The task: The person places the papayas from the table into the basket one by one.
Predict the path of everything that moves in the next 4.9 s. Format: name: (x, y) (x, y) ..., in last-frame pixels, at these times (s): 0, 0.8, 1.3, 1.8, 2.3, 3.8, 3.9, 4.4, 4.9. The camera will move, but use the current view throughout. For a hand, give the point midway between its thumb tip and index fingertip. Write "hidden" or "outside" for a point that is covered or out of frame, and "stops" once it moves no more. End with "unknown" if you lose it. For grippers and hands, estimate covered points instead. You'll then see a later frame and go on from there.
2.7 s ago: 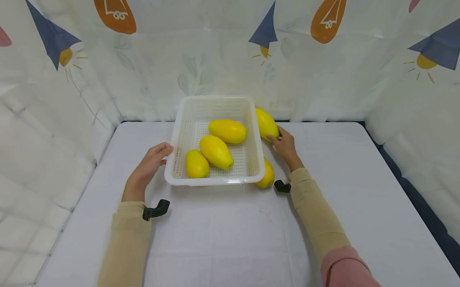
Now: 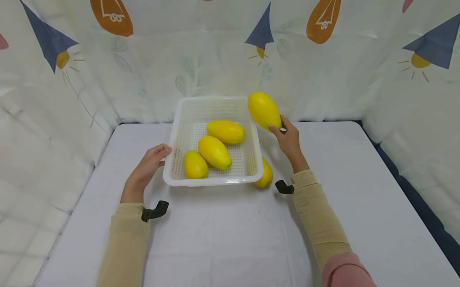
yellow papaya: (264, 112) (260, 113) (256, 116) (254, 120) (235, 140) stops

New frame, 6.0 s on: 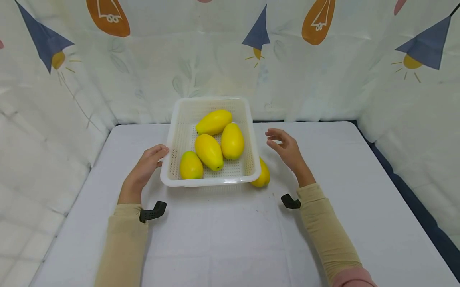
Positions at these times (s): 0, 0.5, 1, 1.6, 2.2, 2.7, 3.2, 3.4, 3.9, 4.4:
right hand: (261, 136) (260, 140) (258, 144) (254, 152) (252, 161) (251, 166) (251, 167) (253, 166) (256, 164) (260, 161)

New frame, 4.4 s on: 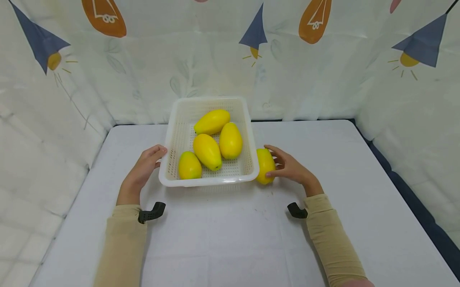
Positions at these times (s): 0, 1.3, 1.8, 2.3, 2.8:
yellow papaya: (264, 167) (267, 162) (268, 160) (270, 156) (270, 149)
right hand: (258, 160) (261, 156) (262, 154) (264, 150) (267, 144)

